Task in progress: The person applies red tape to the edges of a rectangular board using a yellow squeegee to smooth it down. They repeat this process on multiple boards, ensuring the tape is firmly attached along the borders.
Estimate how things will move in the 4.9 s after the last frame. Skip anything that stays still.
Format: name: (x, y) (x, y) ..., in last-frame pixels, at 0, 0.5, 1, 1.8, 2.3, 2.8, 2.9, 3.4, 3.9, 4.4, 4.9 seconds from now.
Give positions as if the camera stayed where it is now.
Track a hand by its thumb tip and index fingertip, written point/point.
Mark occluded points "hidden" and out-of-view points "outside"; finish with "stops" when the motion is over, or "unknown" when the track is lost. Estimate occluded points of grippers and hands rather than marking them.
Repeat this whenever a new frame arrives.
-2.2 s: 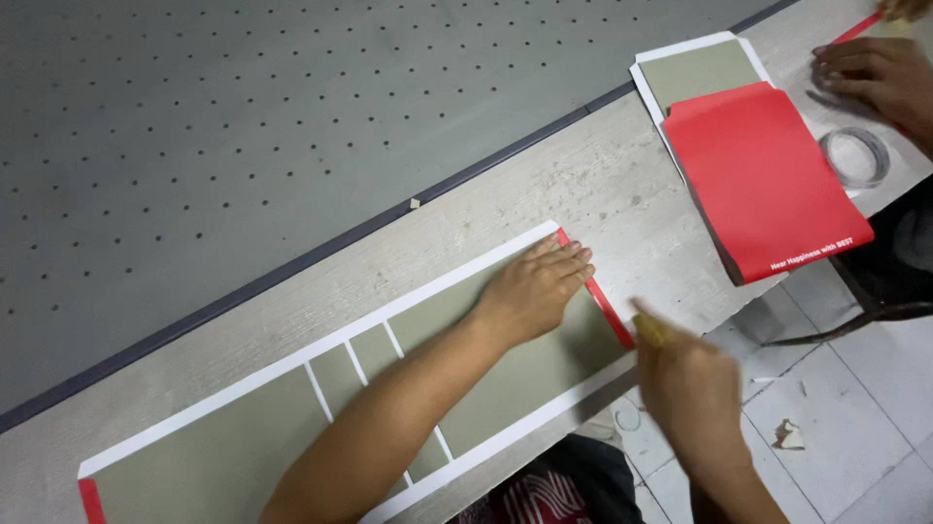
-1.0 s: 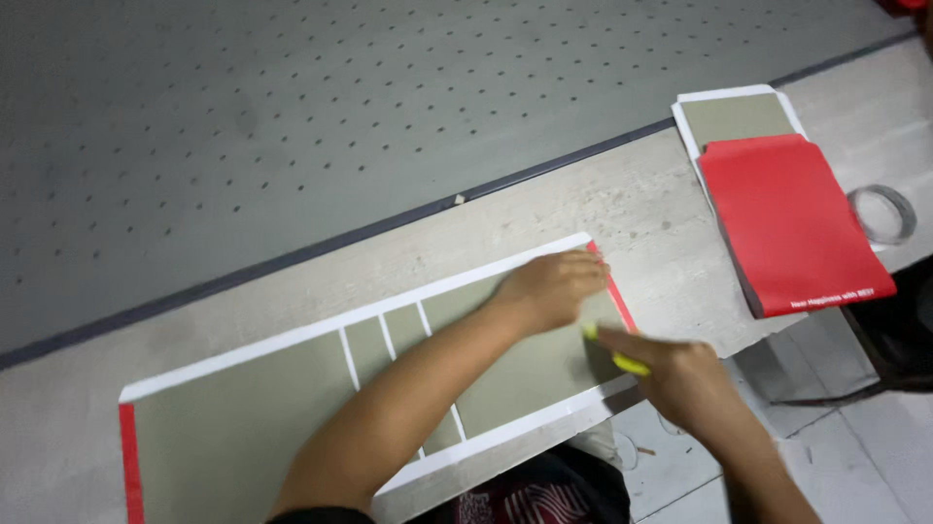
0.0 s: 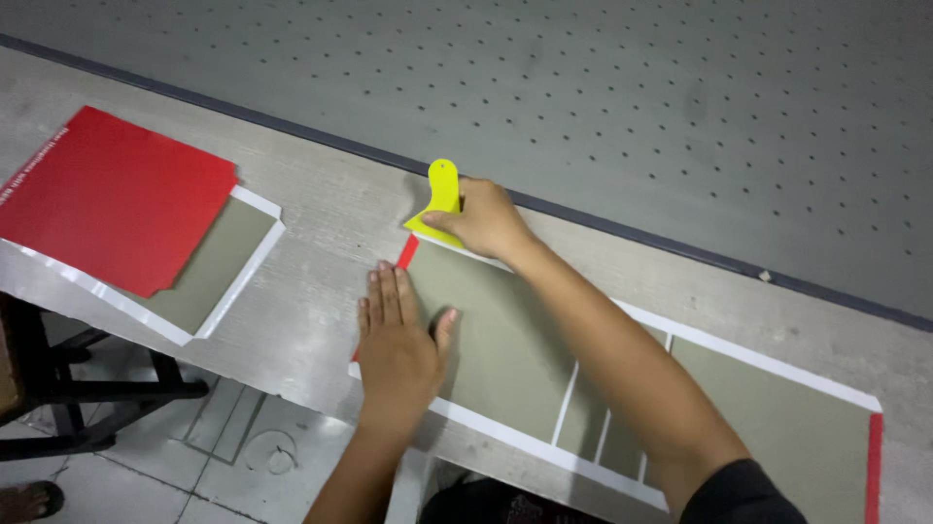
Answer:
yellow plastic squeegee: (440, 208) (398, 203) (884, 306) (917, 388) (904, 382) (879, 425) (820, 409) (785, 430) (742, 406) (669, 386) (672, 353)
long grey board with red cover: (612, 396) (612, 396) (612, 396) (612, 396) (607, 381) (598, 381) (603, 378) (592, 384) stops
left hand: (450, 313)/(394, 272) (436, 314)/(369, 270) (449, 314)/(408, 265) (762, 400)/(761, 320) (762, 415)/(757, 337) (723, 373)/(737, 362) (731, 375)/(739, 364) (639, 351)/(668, 317) (603, 348)/(634, 321) (608, 338)/(629, 318) (531, 328)/(560, 293)
right hand: (428, 221)/(444, 212) (394, 223)/(417, 196) (835, 323)/(867, 325) (896, 408)/(926, 393) (890, 383)/(879, 399) (855, 436)/(828, 409) (830, 434)/(803, 412) (802, 450)/(762, 418) (757, 411)/(735, 392) (681, 401)/(648, 376) (676, 354)/(650, 335)

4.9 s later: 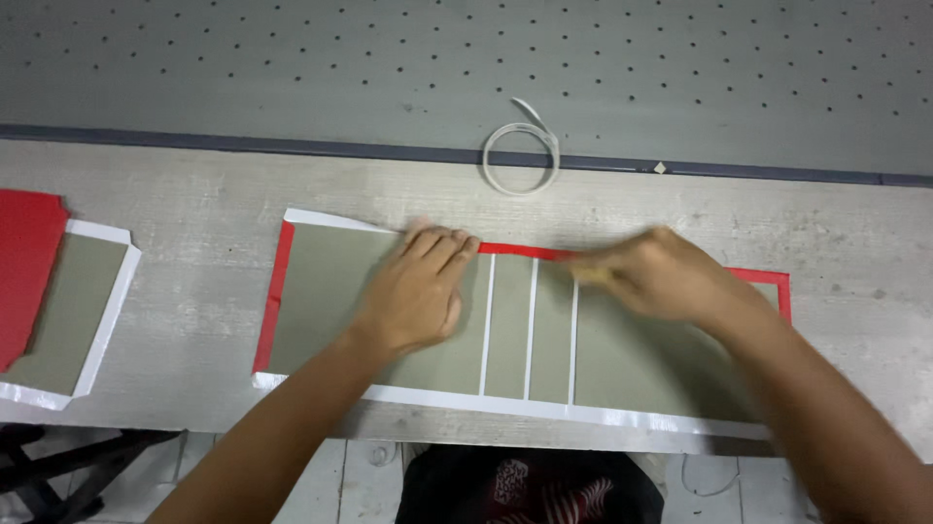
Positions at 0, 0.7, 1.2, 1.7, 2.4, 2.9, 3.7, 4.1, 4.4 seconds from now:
yellow plastic squeegee: (590, 272) (497, 252) (503, 281) (471, 274) (411, 296) (361, 284) (498, 229) (505, 273) (577, 276)
left hand: (451, 288)/(472, 245) (438, 285)/(458, 248) (378, 281)/(386, 234) (361, 276)/(386, 238) (322, 262)/(344, 220) (296, 265)/(318, 246) (300, 268)/(316, 227) (384, 266)/(389, 198) (517, 276)/(533, 205)
right hand: (595, 272)/(566, 261) (520, 270)/(499, 264) (514, 289)/(485, 277) (480, 270)/(450, 259) (439, 293)/(399, 288) (383, 288)/(358, 289) (513, 243)/(477, 227) (517, 288)/(490, 285) (591, 292)/(568, 281)

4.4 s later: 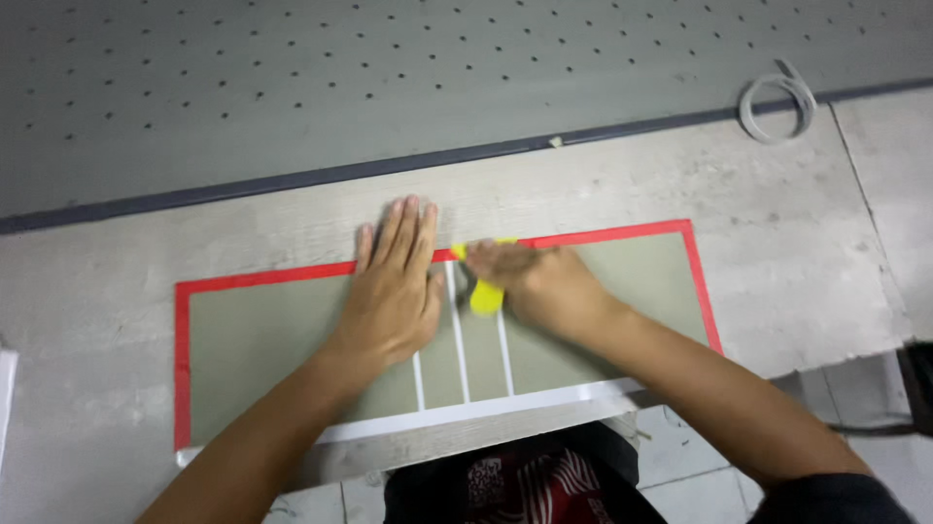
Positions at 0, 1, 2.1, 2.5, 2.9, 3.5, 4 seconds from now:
yellow plastic squeegee: (485, 279) (543, 313) (647, 352) (685, 363) (296, 265) (261, 254) (255, 249)
long grey board with red cover: (458, 332) (458, 332) (644, 169) (530, 325) stops
left hand: (434, 290)/(431, 217) (524, 319)/(499, 229) (524, 104)/(481, 80) (340, 461)/(356, 480) (331, 355)/(256, 325) (332, 350)/(265, 320) (336, 351)/(264, 321)
right hand: (502, 291)/(478, 286) (561, 304)/(565, 299) (664, 376)/(630, 314) (665, 372)/(616, 346) (293, 286)/(299, 247) (261, 272)/(272, 221) (266, 270)/(283, 237)

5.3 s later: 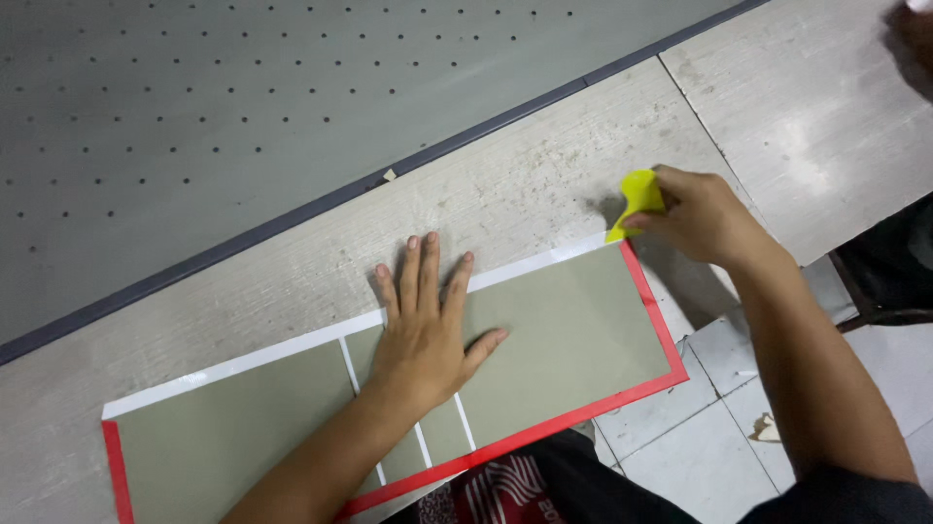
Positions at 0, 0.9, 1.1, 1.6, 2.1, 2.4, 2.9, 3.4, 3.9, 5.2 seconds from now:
yellow plastic squeegee: (636, 202) (610, 185) (588, 186) (601, 269) (544, 326) (550, 330) (488, 360) (423, 339) (435, 338) (260, 420)
long grey board with red cover: (408, 393) (407, 395) (407, 391) (406, 395) (404, 396) (408, 393) (403, 412) (405, 405) (388, 421) (385, 420)
left hand: (506, 334)/(467, 255) (506, 328)/(470, 274) (505, 328)/(470, 268) (469, 318)/(474, 285) (461, 314)/(468, 285) (441, 340)/(420, 289) (379, 367)/(382, 328) (375, 368)/(380, 334) (308, 421)/(288, 374) (220, 475)/(211, 417)
right hand: (632, 225)/(659, 209) (601, 203)/(611, 210) (583, 207)/(597, 213) (633, 265)/(569, 262) (583, 316)/(518, 317) (594, 335)/(525, 334) (517, 351)/(454, 347) (460, 351)/(417, 348) (456, 332)/(405, 342) (293, 421)/(258, 425)

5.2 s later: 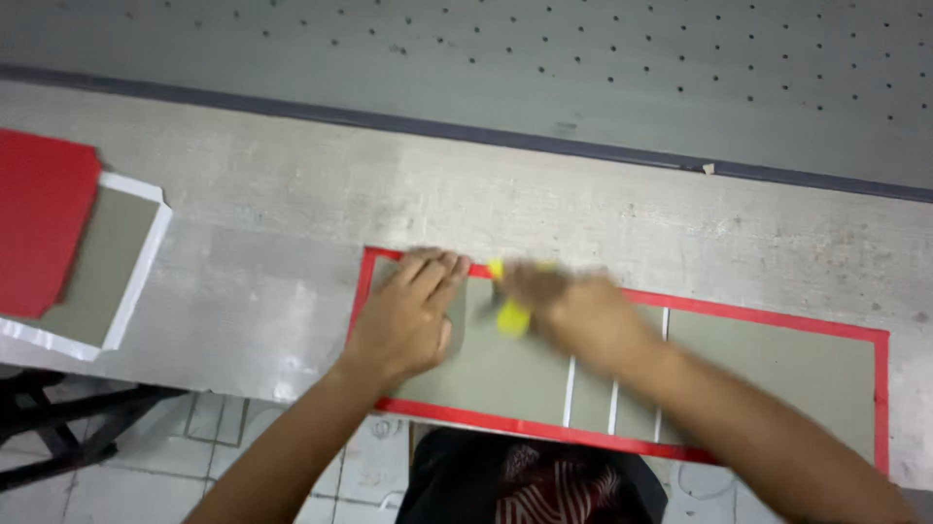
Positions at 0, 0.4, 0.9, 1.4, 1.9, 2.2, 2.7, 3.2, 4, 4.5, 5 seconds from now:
yellow plastic squeegee: (513, 298) (479, 327) (415, 338) (372, 284) (858, 320) outside outside (853, 275) (718, 119) (561, 364) (641, 383)
long grey board with red cover: (615, 368) (612, 372) (613, 369) (613, 369) (613, 369) (613, 369) (610, 376) (696, 306) outside stops
long grey board with red cover: (61, 245) (61, 245) (61, 245) (61, 245) (61, 245) (61, 245) (61, 245) (61, 245) (50, 248) (468, 289) (389, 268)
left hand: (440, 317)/(463, 269) (428, 305)/(443, 274) (447, 338)/(337, 272) (454, 347)/(326, 284) (446, 344)/(329, 283) (442, 346)/(348, 276) (424, 352)/(367, 279) (251, 295)/(214, 262) (74, 258)/(74, 276) (434, 310)/(423, 308) (36, 219)/(13, 209)
right hand: (539, 317)/(509, 301) (504, 330)/(468, 321) (457, 317)/(412, 322) (412, 304)/(372, 279) (820, 309)/(855, 347) outside (883, 369)/(896, 397) unknown

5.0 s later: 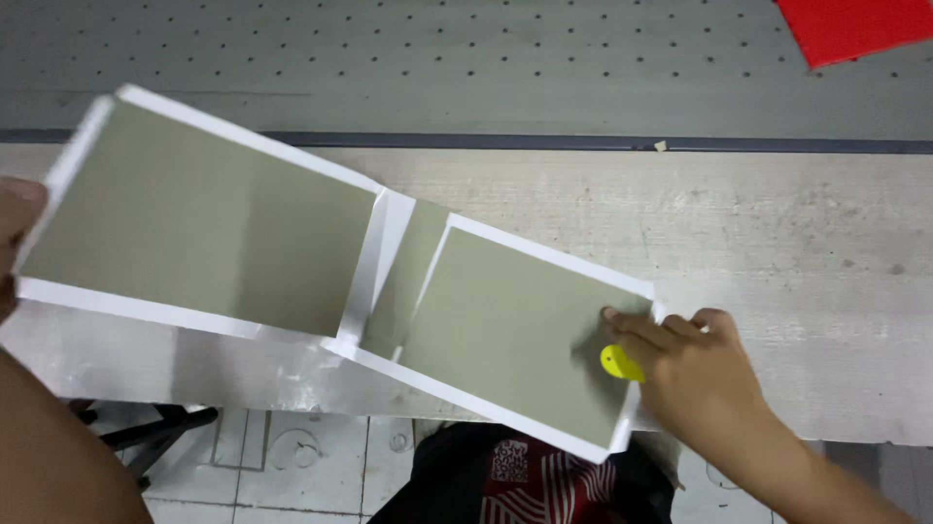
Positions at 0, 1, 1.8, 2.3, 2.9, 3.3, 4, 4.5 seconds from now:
yellow plastic squeegee: (621, 362) (664, 329) (551, 340) (536, 334) (534, 332) (559, 362) (548, 368) (548, 365)
long grey board with red cover: (364, 272) (553, 302) stops
narrow grey cardboard strip: (404, 279) (573, 292) (542, 300) (532, 300) stops
left hand: (42, 258)/(20, 250) (387, 343)/(365, 286) (516, 340)/(518, 298) (515, 337)/(524, 298) (513, 338)/(522, 297) (503, 346)/(525, 299) stops
right hand: (664, 356)/(610, 318) (634, 339)/(673, 332) (528, 358)/(557, 324) (515, 346)/(547, 319) (516, 346)/(547, 319) (559, 376)/(544, 341) (556, 372)/(536, 342) (554, 374)/(533, 334)

